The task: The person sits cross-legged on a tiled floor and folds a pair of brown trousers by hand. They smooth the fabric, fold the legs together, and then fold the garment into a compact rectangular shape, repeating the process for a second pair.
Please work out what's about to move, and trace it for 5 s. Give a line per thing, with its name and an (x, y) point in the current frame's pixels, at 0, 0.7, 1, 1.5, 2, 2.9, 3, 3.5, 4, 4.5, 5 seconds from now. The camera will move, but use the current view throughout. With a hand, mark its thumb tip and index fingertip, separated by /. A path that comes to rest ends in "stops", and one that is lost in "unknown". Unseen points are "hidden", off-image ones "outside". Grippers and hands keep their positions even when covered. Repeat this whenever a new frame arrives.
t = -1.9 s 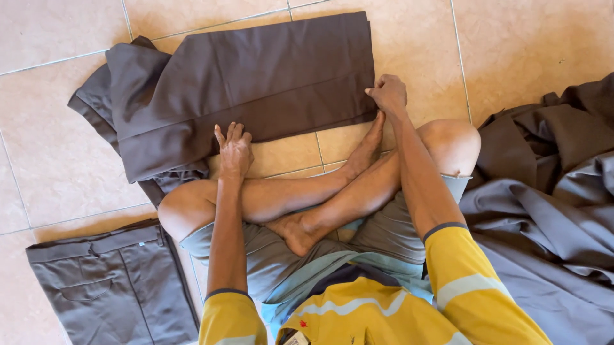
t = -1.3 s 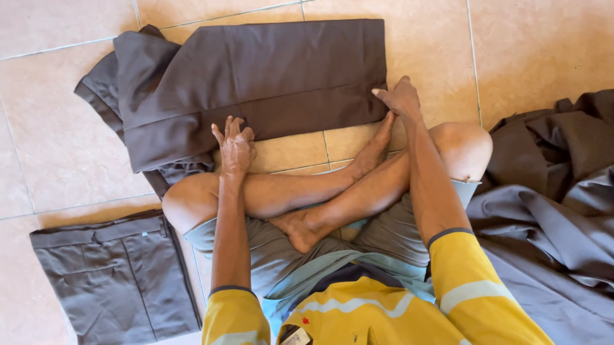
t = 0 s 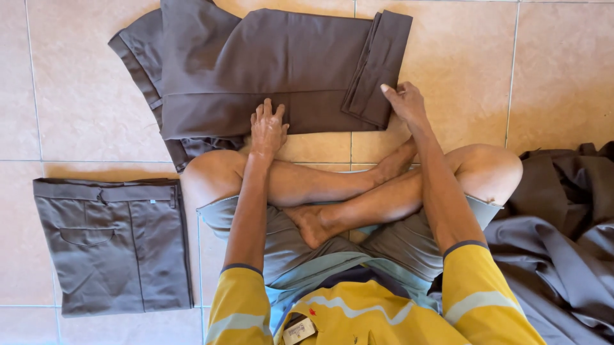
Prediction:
brown trousers: (261, 75) (305, 70) (297, 69) (269, 74) (313, 76) (291, 73) (290, 73) (314, 83) (277, 77) (295, 71) (312, 72)
left hand: (286, 128)/(282, 108) (294, 128)/(291, 113) (292, 128)/(290, 113) (291, 130)/(288, 114) (298, 130)/(291, 99) (305, 105)/(300, 101) (304, 106)/(298, 101) (332, 127)/(330, 114) (310, 125)/(319, 119) (340, 132)/(341, 134) (260, 98)/(254, 102)
right hand: (385, 88)/(396, 91) (451, 92)/(484, 81) (449, 86)/(447, 80) (391, 86)/(401, 85) (400, 98)/(418, 78) (425, 81)/(444, 80) (417, 82)/(435, 84) (467, 64)/(478, 75) (271, 35)/(274, 36) (364, 85)/(371, 86) (377, 92)/(380, 97)

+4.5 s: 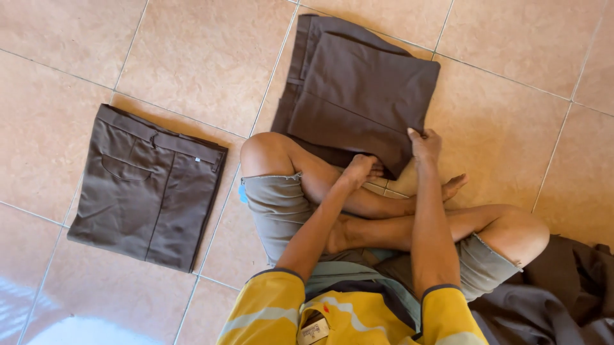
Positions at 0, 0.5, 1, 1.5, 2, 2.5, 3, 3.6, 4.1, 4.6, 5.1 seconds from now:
brown trousers: (357, 94) (370, 101) (367, 105) (361, 78) (385, 84) (366, 100) (377, 95) (383, 89) (381, 96) stops
left hand: (381, 159)/(379, 161) (316, 107)/(309, 109) (308, 105)/(285, 102) (331, 37)/(329, 29) (387, 128)/(389, 126) (315, 132)/(305, 118) (347, 157)/(346, 149) (318, 152)/(314, 146) (310, 127)/(306, 117) (344, 99)/(335, 75) (345, 69)/(328, 46)
right hand: (411, 127)/(416, 130) (421, 136)/(421, 142) (408, 138)/(421, 143) (414, 133)/(421, 145) (423, 138)/(423, 144) (379, 144)/(376, 157) (404, 151)/(411, 154) (418, 144)/(434, 135) (390, 153)/(406, 134) (330, 163)/(336, 135) (332, 159)/(339, 133)

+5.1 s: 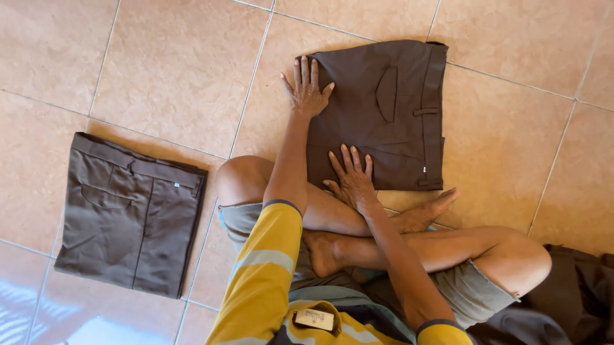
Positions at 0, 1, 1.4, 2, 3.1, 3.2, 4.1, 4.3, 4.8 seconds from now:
brown trousers: (374, 115) (358, 115) (359, 122) (370, 129) (373, 124) (372, 122) (151, 176) (26, 242) (112, 227)
left hand: (334, 82)/(314, 60) (318, 137)/(297, 116) (319, 139)/(298, 118) (312, 131)/(295, 122) (315, 129)/(298, 118) (313, 127)/(298, 115) (68, 222)/(58, 246) outside (135, 279)/(138, 284)
right hand: (325, 181)/(331, 153) (406, 159)/(414, 160) (413, 158)/(419, 162) (429, 157)/(439, 162) (415, 147)/(428, 153) (415, 147)/(428, 150) (227, 115)/(231, 113) (88, 156)/(92, 145) (173, 191)/(167, 169)

